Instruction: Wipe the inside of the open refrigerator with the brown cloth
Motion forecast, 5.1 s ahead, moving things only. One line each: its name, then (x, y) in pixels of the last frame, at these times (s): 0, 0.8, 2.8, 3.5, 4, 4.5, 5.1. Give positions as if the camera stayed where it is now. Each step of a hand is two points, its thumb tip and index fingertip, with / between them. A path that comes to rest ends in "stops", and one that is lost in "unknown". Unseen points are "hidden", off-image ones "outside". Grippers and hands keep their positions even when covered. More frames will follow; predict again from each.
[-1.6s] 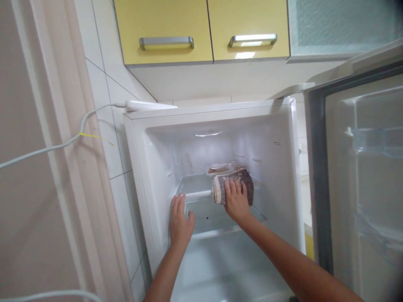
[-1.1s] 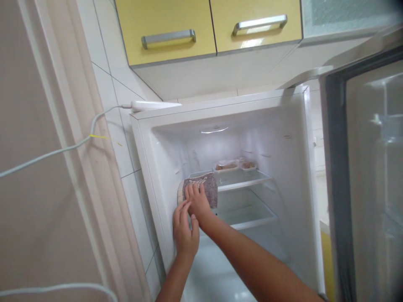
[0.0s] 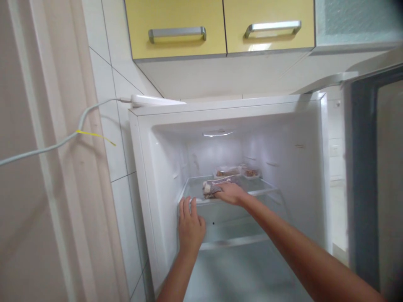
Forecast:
brown cloth: (217, 187) (198, 178) (271, 177) (269, 155) (254, 157) (266, 166) (288, 183)
right hand: (214, 193)/(212, 188) (188, 185)/(190, 179) (268, 177)/(267, 176) (261, 167)/(258, 160) (240, 169)/(244, 165) unknown

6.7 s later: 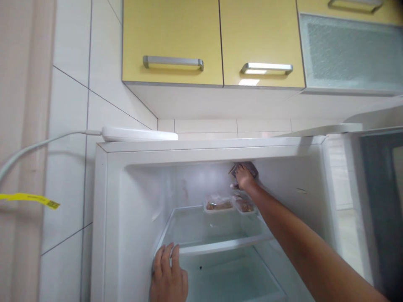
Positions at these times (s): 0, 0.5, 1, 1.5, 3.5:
brown cloth: (243, 174) (273, 181) (254, 176) (241, 177) hidden
right hand: (234, 184)/(234, 177) (254, 188)/(256, 176) (243, 183)/(245, 173) (232, 184)/(234, 182) unknown

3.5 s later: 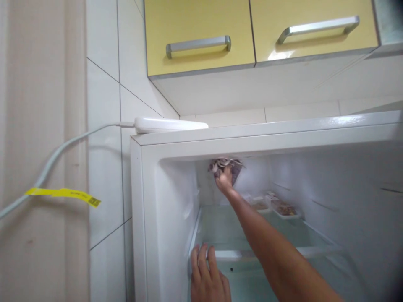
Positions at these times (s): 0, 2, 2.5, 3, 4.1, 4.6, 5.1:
brown cloth: hidden (207, 204) (199, 215) (195, 209) (188, 220) (191, 213) (193, 205)
left hand: (215, 271)/(213, 249) (212, 272)/(212, 250) (208, 283)/(211, 248) (204, 232)/(213, 218) (200, 251)/(197, 231) (199, 234)/(199, 217) (202, 225)/(201, 211)

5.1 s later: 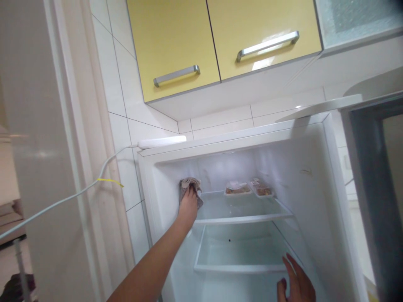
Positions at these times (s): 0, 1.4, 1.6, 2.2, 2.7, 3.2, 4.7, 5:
brown cloth: (190, 191) (194, 190) (191, 196) (187, 198) (199, 185) (200, 184) (190, 171) (196, 168)
left hand: (197, 204)/(197, 195) (200, 198)/(200, 194) (197, 204)/(198, 201) (192, 209)/(194, 200) (205, 192)/(205, 188) (208, 193)/(207, 190) (196, 177)/(195, 177) (202, 176)/(202, 174)
right hand: (283, 267)/(286, 249) (274, 217)/(269, 213) stops

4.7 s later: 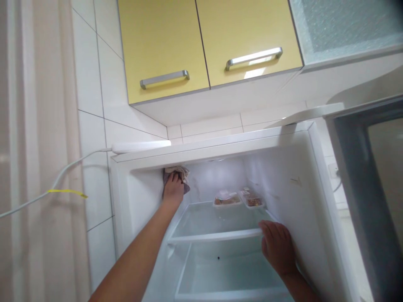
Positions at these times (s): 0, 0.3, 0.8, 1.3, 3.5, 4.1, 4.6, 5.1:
brown cloth: (176, 180) (183, 177) (183, 177) (169, 184) hidden (182, 170) (188, 170) (164, 176)
left hand: (182, 187)/(182, 187) (190, 185)/(190, 183) (188, 182)/(189, 182) (178, 194)/(177, 195) unknown

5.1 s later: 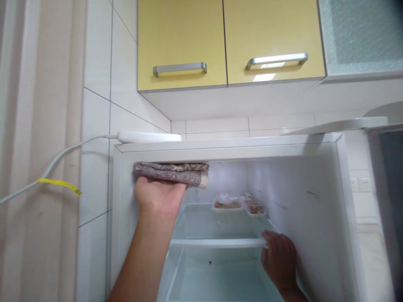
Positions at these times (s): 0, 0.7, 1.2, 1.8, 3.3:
brown cloth: (171, 174) (193, 169) (190, 170) (183, 172) (280, 170)
left hand: (147, 166)/(155, 147) (177, 161)/(189, 155) unknown
right hand: (269, 245)/(262, 236) (269, 244)/(262, 236) (270, 245)/(262, 235) (268, 244)/(262, 236) (275, 169)/(269, 167)

